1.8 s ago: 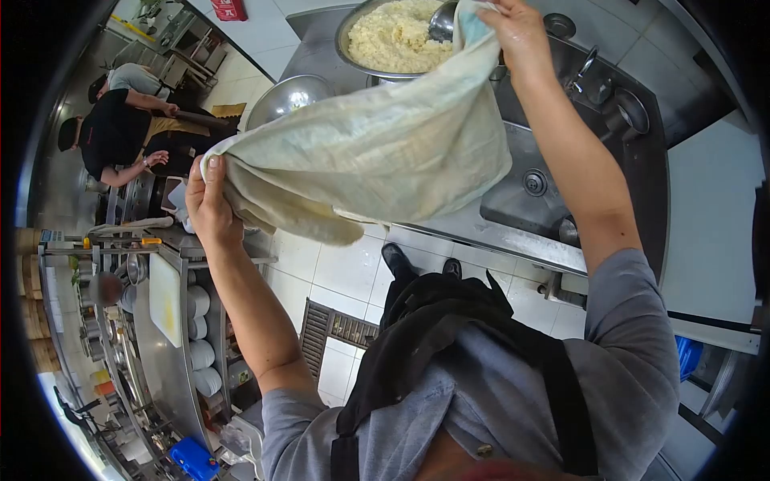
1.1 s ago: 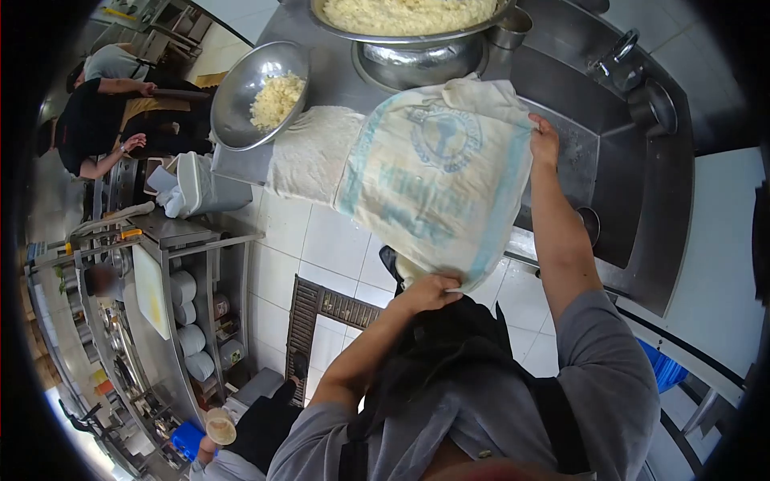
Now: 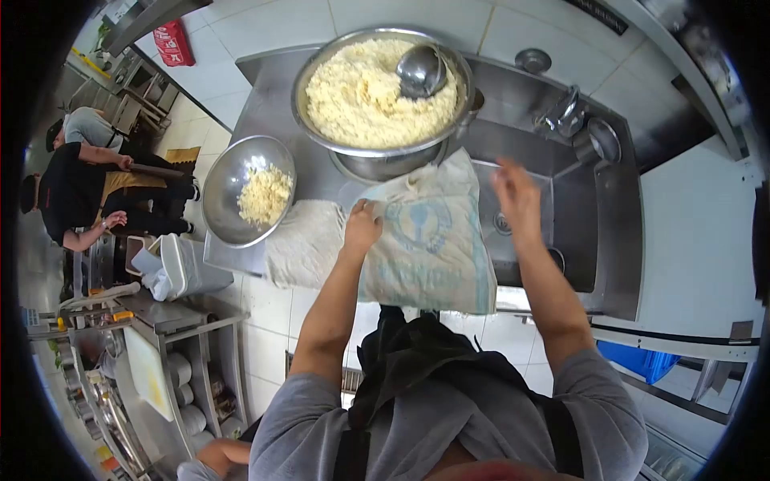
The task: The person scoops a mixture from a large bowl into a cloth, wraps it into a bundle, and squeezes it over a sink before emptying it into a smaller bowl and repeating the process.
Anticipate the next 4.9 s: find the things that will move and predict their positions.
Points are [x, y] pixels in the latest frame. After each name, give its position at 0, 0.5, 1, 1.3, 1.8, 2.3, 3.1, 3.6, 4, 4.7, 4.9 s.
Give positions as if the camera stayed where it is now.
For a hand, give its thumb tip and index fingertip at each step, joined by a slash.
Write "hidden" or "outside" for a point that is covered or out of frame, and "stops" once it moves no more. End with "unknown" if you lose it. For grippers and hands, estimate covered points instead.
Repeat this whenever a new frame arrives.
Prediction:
cream cloth with blue print: [427, 238] [416, 242] [416, 242] [416, 242] [416, 242] [413, 256] [408, 250] [410, 242] stops
small steel scooping bowl: [421, 71] [394, 66] [401, 74] [415, 50] [448, 105] [422, 227] [422, 208] [415, 68] [388, 77] [415, 61] [403, 67]
left hand: [378, 215]/[373, 202] [327, 128]/[311, 130] [329, 132]/[313, 132] [327, 129]/[313, 131] [328, 170]/[317, 161] [374, 198]/[367, 185] [356, 183]/[348, 177] [305, 134]/[311, 135] [329, 136]/[315, 135] [327, 130]/[314, 129] [326, 130]/[313, 128]
right hand: [494, 177]/[499, 162] [415, 65]/[417, 55] [419, 72]/[419, 71] [448, 53]/[444, 50] [486, 118]/[480, 111] [445, 226]/[444, 206] [450, 224]/[429, 194] [466, 77]/[452, 39] [407, 73]/[397, 63] [444, 55]/[444, 37] [428, 55]/[418, 44]

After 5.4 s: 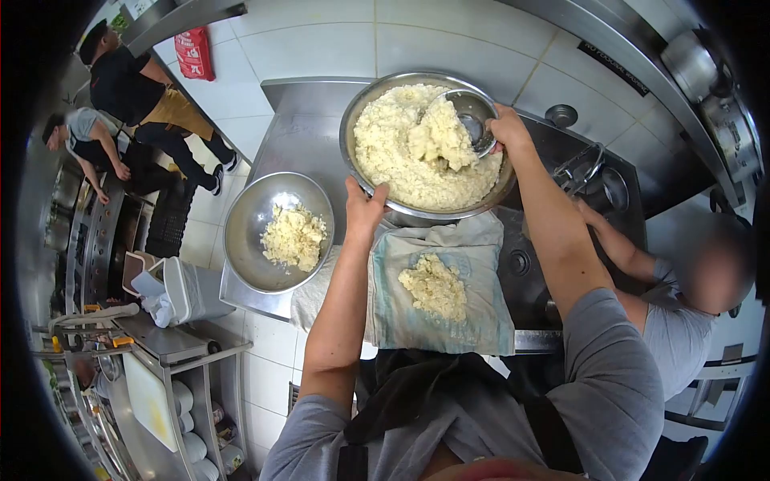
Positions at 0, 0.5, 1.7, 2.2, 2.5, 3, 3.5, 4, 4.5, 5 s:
cream cloth with blue print: [439, 287] [439, 287] [439, 287] [439, 287] [439, 287] [439, 287] [439, 287] [447, 294] [460, 284] [441, 304]
small steel scooping bowl: [463, 125] [511, 134] [459, 257] [464, 260] [478, 251] [504, 130] [466, 147] stops
left hand: [384, 183]/[367, 179] [366, 239]/[355, 228] [387, 304]/[384, 293] [382, 304]/[380, 294] [384, 297]/[382, 287] [371, 291]/[369, 281] [384, 246]/[382, 235] [410, 239]/[403, 240] [383, 255]/[378, 240] [364, 333]/[368, 332]
right hand: [490, 123]/[483, 111] [541, 154]/[536, 140] [488, 267]/[479, 240] [495, 272]/[485, 247] [509, 270]/[499, 245] [533, 152]/[537, 130] [515, 217]/[517, 210] [488, 243]/[494, 234] [535, 244]/[534, 235] [505, 336]/[503, 332]

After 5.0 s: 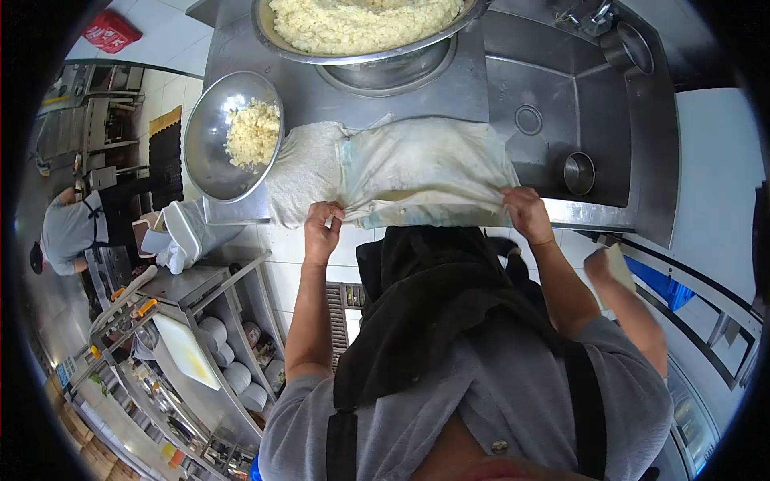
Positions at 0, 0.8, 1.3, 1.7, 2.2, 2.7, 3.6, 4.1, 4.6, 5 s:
cream cloth with blue print: [427, 168] [431, 185] [426, 181] [421, 179] [422, 168] [422, 168] [460, 146] [464, 137] [469, 132] [476, 123]
left hand: [338, 217]/[339, 215] [379, 244]/[377, 235] [358, 187]/[326, 161] [366, 214]/[341, 196] [356, 193]/[350, 182] [342, 233]/[345, 227] [396, 161]/[393, 157] [409, 120]/[404, 118] [425, 79]/[415, 101] [416, 84]/[427, 80]
right hand: [509, 206]/[506, 200] [511, 217]/[504, 207] [494, 134]/[494, 126] [484, 181]/[492, 148] [491, 174]/[483, 151] [491, 176]/[489, 146] [520, 154]/[513, 143] [514, 156]/[509, 147] [504, 155]/[505, 135] [523, 158]/[517, 139]

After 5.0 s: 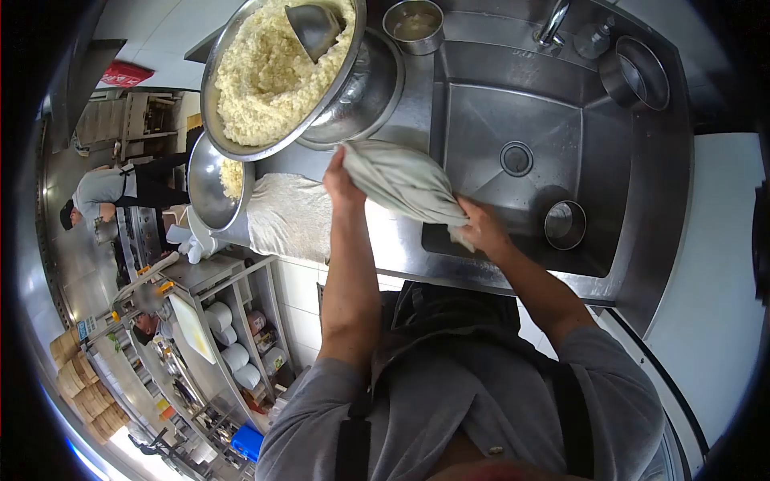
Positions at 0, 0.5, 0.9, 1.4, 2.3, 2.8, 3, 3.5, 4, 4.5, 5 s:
cream cloth with blue print: [403, 183] [398, 198] [399, 201] [404, 204] [415, 197] [417, 202] [418, 198] [424, 170] [415, 212] [415, 210] [429, 177]
left hand: [339, 147]/[355, 139] [362, 177]/[370, 169] [360, 172]/[365, 175] [356, 184]/[368, 185] [401, 198]/[393, 196] [396, 187]/[391, 183] [394, 173]/[391, 172] [399, 148]/[395, 145] [399, 227]/[403, 215] [393, 193]/[395, 192] [412, 151]/[408, 154]
right hand: [454, 221]/[452, 199] [445, 200]/[442, 187] [450, 205]/[444, 195] [447, 201]/[442, 182] [451, 201]/[446, 181] [446, 205]/[446, 193] [444, 197]/[444, 188] [466, 165]/[462, 154] [458, 215]/[455, 202] [441, 211]/[444, 205] [466, 168]/[463, 160]

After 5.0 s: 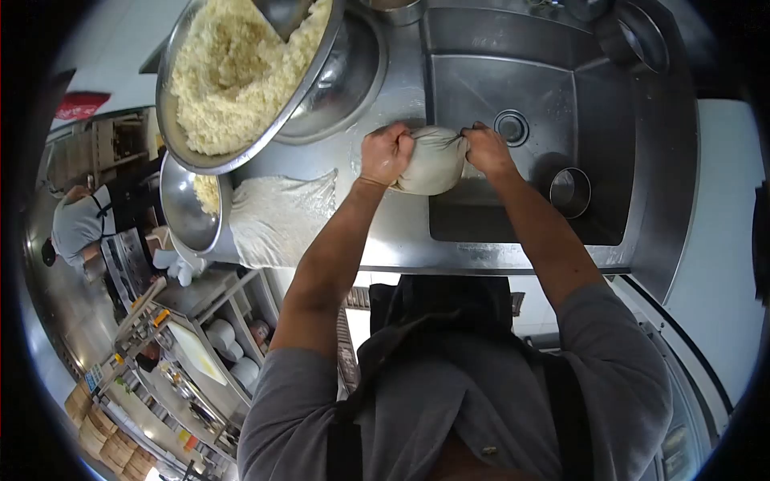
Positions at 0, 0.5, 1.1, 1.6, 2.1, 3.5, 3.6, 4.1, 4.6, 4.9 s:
cream cloth with blue print: [431, 160] [421, 180] [422, 183] [423, 156] [409, 185] [401, 196] [401, 198] [416, 165] [420, 172] [422, 156]
left hand: [410, 133]/[406, 137] [421, 200]/[407, 204] [404, 160]/[398, 169] [354, 101]/[363, 119] [344, 188]/[353, 190] [373, 166]/[381, 162] [390, 171]/[399, 164] [402, 184]/[405, 163] [413, 159]/[402, 151] [413, 135]/[403, 131]
right hand: [468, 145]/[463, 136] [470, 179]/[467, 164] [444, 187]/[447, 179] [472, 158]/[464, 142] [470, 178]/[460, 163] [459, 180]/[436, 161] [452, 177]/[428, 157] [460, 172]/[458, 144] [454, 188]/[453, 174] [451, 171]/[452, 164]

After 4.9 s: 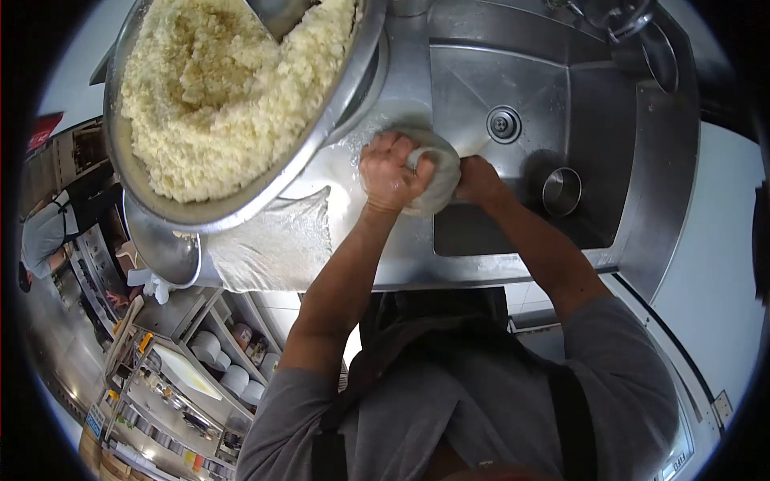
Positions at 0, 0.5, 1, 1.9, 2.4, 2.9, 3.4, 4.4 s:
cream cloth with blue print: [427, 171] [452, 167] [290, 301] [113, 304] [92, 330] [89, 344] [74, 344] hidden
left hand: [426, 155]/[414, 149] [443, 135]/[428, 124] [243, 278]/[248, 258] [108, 292]/[116, 262] [96, 318]/[94, 285] [182, 247]/[154, 229] [129, 248]/[125, 238] unknown
right hand: [453, 181]/[452, 173] [482, 181]/[488, 161] [358, 316]/[344, 280] [74, 326]/[66, 320] unknown

